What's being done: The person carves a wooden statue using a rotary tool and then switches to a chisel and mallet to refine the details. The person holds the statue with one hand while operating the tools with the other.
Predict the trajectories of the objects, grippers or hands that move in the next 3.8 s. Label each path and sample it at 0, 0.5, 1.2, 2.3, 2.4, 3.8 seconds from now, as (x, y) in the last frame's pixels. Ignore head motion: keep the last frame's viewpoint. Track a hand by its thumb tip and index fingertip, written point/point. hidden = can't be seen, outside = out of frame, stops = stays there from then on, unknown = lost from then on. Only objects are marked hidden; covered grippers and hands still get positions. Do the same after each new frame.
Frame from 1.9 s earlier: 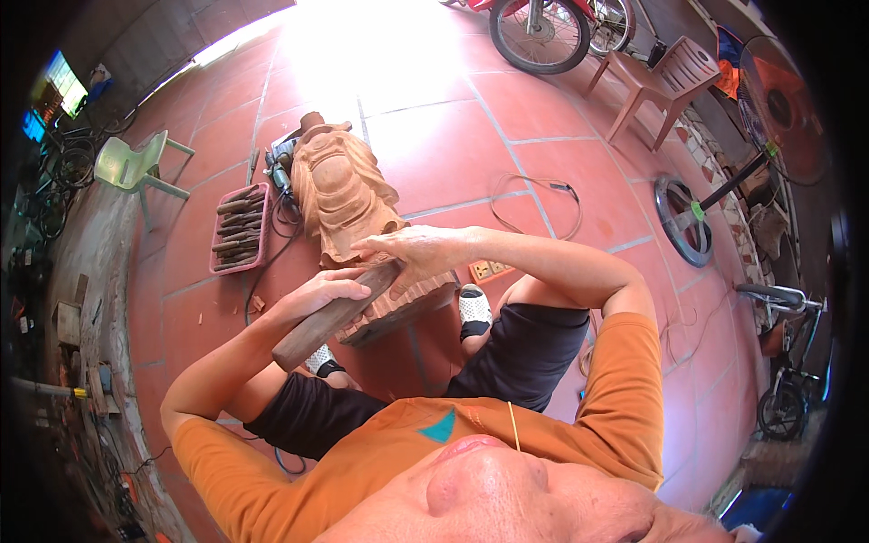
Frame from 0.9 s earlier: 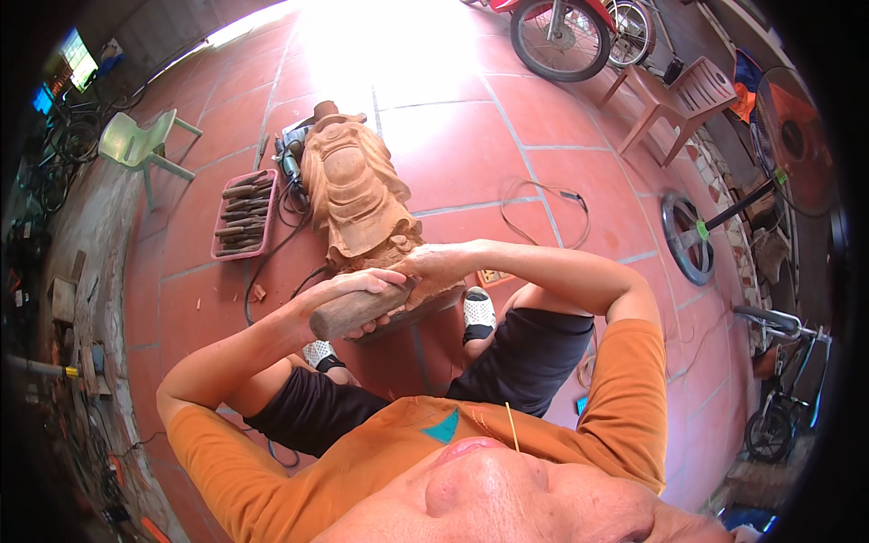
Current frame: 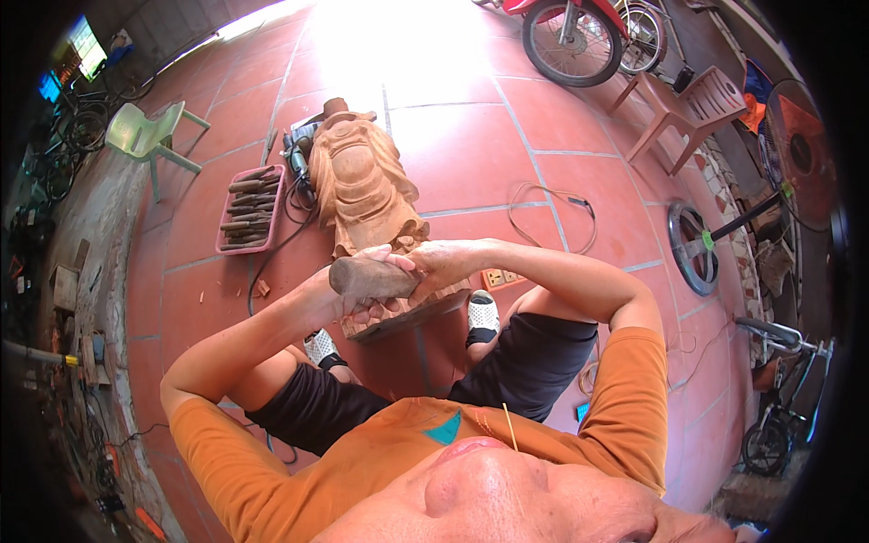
long wooden mallet: (373, 278) (385, 249) (391, 246) (383, 259) stops
left hand: (386, 248)/(410, 269) (370, 225)/(407, 239) (348, 216)/(394, 223) (375, 265)/(384, 232) (376, 268)/(384, 233) (396, 277)/(393, 228)
right hand: (417, 307)/(409, 287) (412, 298)/(400, 272) (412, 296)/(407, 269) (410, 303)/(406, 277) (410, 303)/(406, 277) (406, 299)/(400, 272)

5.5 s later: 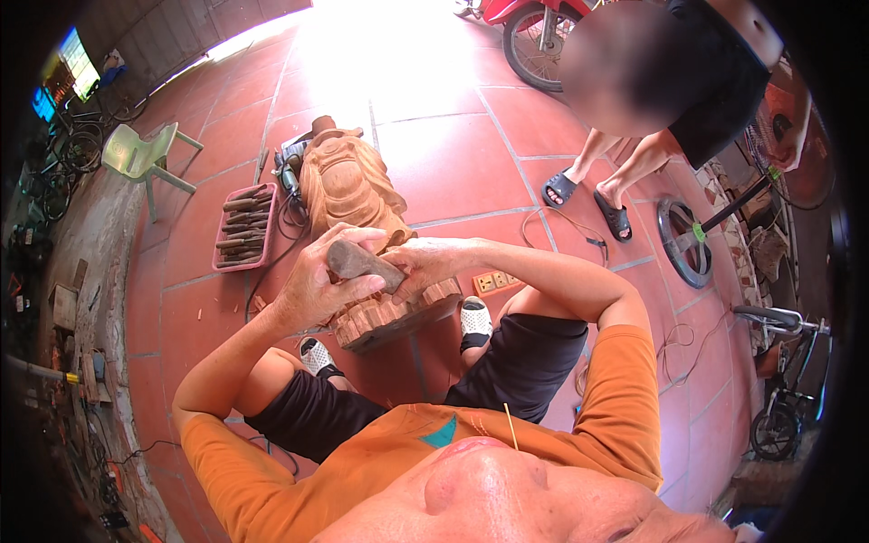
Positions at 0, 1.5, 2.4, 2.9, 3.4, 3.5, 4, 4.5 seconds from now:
long wooden mallet: hidden hidden (367, 267) (367, 262) (368, 268) (369, 268) (328, 258) (332, 259)
right hand: (396, 307)/(389, 280) (396, 306)/(388, 280) (397, 306)/(388, 280) (395, 304)/(391, 277) (392, 305)/(393, 278) (393, 304)/(394, 278) (380, 296)/(382, 276) (388, 302)/(375, 282)

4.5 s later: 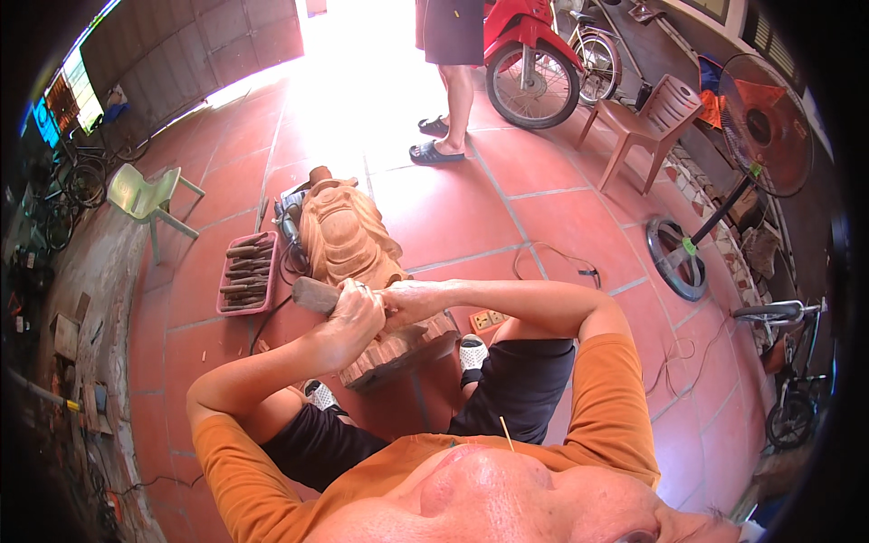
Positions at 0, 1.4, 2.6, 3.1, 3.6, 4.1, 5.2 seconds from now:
long wooden mallet: (333, 300) (345, 324) (342, 327) (333, 323) (331, 319) (316, 311) (289, 293)
left hand: (354, 324)/(357, 310) (348, 334)/(358, 309) (341, 343)/(361, 306) (332, 333)/(354, 303) (323, 334)/(330, 311) (305, 324)/(310, 301) (282, 309)/(287, 283)
right hand: (386, 339)/(374, 321) (419, 252)/(404, 241) (457, 227)/(445, 217) (452, 229)/(439, 219) stops

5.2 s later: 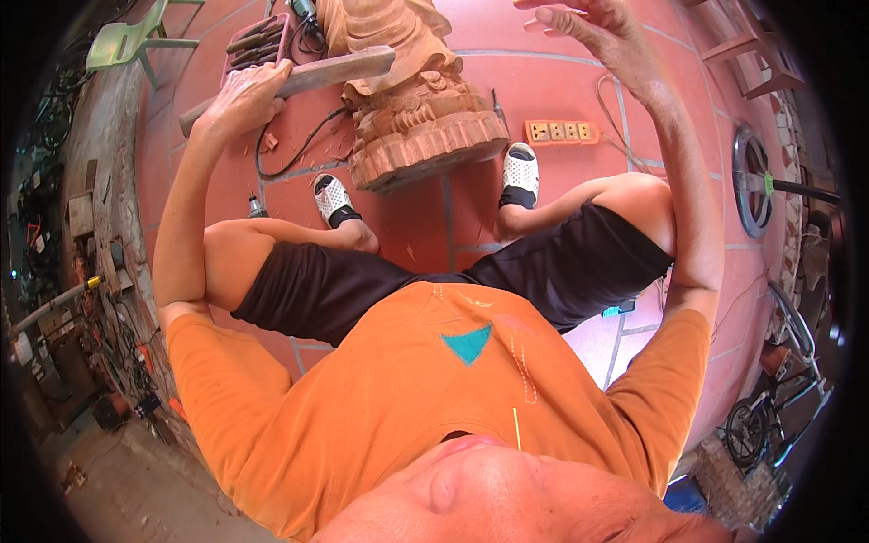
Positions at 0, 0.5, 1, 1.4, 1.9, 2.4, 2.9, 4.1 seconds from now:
long wooden mallet: (287, 81) (302, 92) (318, 112) (327, 110) (337, 104) (337, 107) (334, 106) (355, 85)
left hand: (278, 102)/(284, 70) (284, 114)/(290, 88) (311, 131)/(319, 92) (327, 131)/(334, 87) (341, 122)/(346, 81) (343, 125)/(349, 85) (337, 127)/(342, 85) (367, 96)/(362, 65)

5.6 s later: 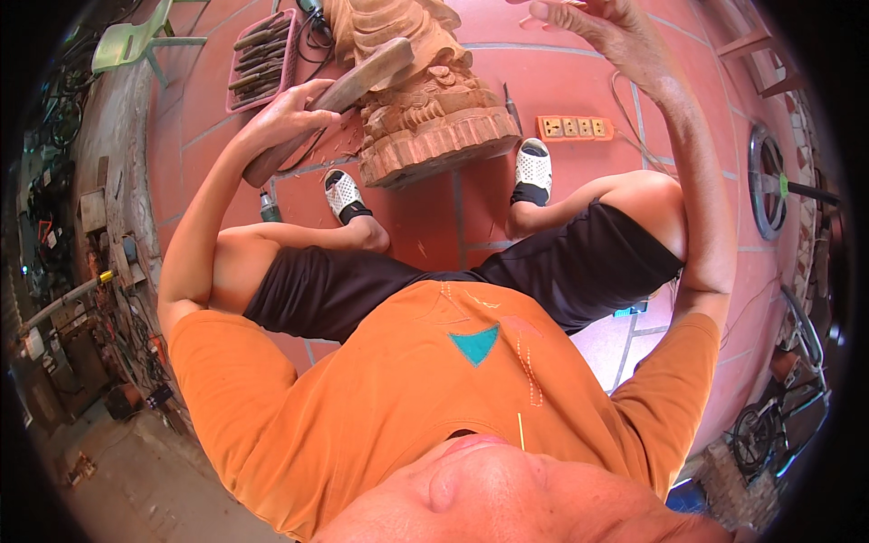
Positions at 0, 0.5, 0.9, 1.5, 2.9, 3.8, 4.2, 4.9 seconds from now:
long wooden mallet: (326, 106) (316, 114) (313, 114) (307, 116) (306, 116) (320, 110) (336, 100) (332, 105)
left hand: (341, 119)/(338, 84) (323, 137)/(325, 95) (310, 141)/(313, 107) (300, 147)/(303, 110) (298, 146)/(305, 111) (317, 139)/(318, 104) (341, 124)/(336, 95) (338, 129)/(329, 98)
right hand: (534, 14)/outside (523, 14)/outside (525, 14)/outside (527, 15)/outside (525, 18)/outside (522, 17)/outside (529, 17)/outside outside

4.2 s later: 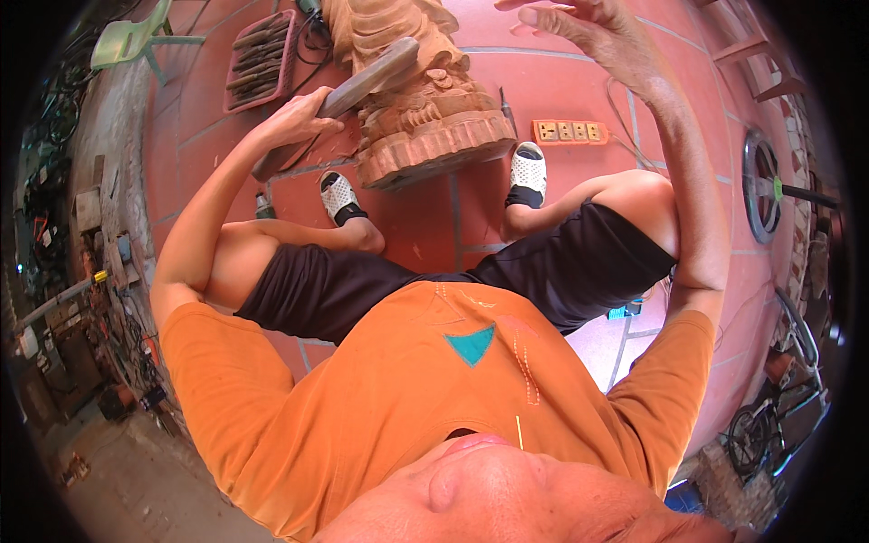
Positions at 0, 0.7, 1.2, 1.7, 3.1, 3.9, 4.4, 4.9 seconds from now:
long wooden mallet: (333, 103) (328, 107) (332, 105) (333, 98) (336, 97) (337, 98) (341, 93) (348, 46)
dark-handled chisel: (506, 111) (506, 111) (506, 111) (506, 111) (532, 81) (521, 91) (494, 117) (493, 118)
left hand: (337, 126)/(333, 98) (334, 131)/(325, 101) (338, 133)/(326, 106) (336, 128)/(325, 96) (331, 127)/(327, 90) (336, 117)/(333, 99) (338, 115)/(335, 99) (373, 75)/(375, 18)
right hand: (525, 21)/outside outside outside outside (520, 76)/(523, 74) (533, 86)/(551, 73) (495, 99)/(505, 86) (487, 106)/(497, 92)

